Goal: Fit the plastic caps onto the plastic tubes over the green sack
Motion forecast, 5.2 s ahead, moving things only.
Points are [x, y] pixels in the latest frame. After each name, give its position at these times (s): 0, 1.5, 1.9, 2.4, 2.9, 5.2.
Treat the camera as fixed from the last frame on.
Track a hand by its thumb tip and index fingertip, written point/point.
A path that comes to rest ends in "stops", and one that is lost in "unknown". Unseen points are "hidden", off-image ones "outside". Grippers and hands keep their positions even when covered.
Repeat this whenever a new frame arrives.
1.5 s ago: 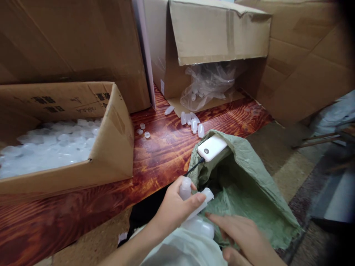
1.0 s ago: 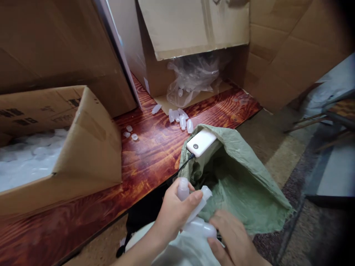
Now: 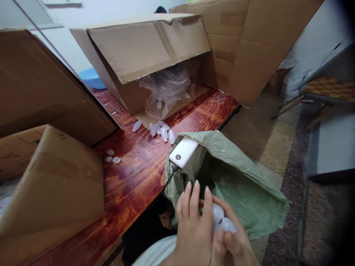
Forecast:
handful of translucent plastic tubes: [168, 135] [168, 135] [167, 135] [171, 116] [160, 126] [141, 184]
handful of translucent plastic tubes: [159, 128] [159, 128] [159, 128] [160, 129] [149, 135] [158, 145]
left hand: [219, 231]/[208, 192] [254, 256]/[252, 255] [163, 156]/[168, 146] [160, 140]/[165, 136] [140, 140]/[147, 141] [141, 141]/[150, 144]
right hand: [227, 233]/[208, 200] [217, 183]/[218, 173] [165, 130]/[168, 127] [162, 118]/[165, 115] [151, 129]/[157, 129] [115, 173]/[122, 176]

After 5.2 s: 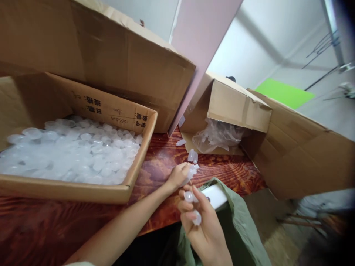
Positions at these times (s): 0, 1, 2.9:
handful of translucent plastic tubes: [192, 207] outside outside
handful of translucent plastic tubes: [192, 171] outside outside
left hand: [191, 163]/[193, 169] [235, 264]/outside outside
right hand: [191, 186]/[184, 188] outside outside

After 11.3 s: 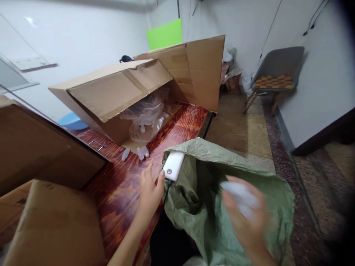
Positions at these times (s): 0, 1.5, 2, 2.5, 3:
white power bank: [173, 166] hidden [179, 154] [168, 159] [157, 160]
green woven sack: [225, 203] [254, 199] [231, 196] [220, 194] [181, 178]
left hand: [164, 174]/[156, 164] [222, 182]/[217, 174] [170, 151]/[166, 150] [157, 164]/[156, 162] unknown

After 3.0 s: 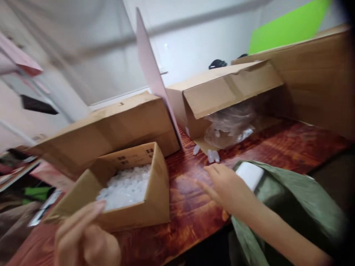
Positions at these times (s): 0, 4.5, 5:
open printed cardboard box of caps: [116, 192] [147, 164] [147, 164]
right hand: [199, 185]/[203, 177] [214, 175]/[208, 168] [213, 173]/[212, 166]

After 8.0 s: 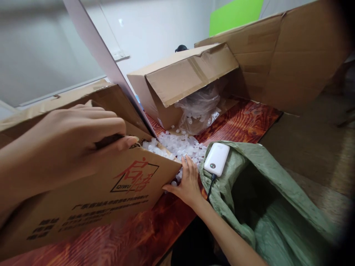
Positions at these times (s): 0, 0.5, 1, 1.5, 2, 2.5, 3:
open printed cardboard box of caps: hidden hidden [65, 229] [37, 247] [38, 242] [68, 218] [68, 218]
right hand: [163, 186]/[183, 158] [164, 184]/[179, 161] [168, 179]/[179, 164] [163, 190]/[168, 171] [166, 189]/[166, 176] [187, 138]/[189, 135] [185, 136]/[188, 133]

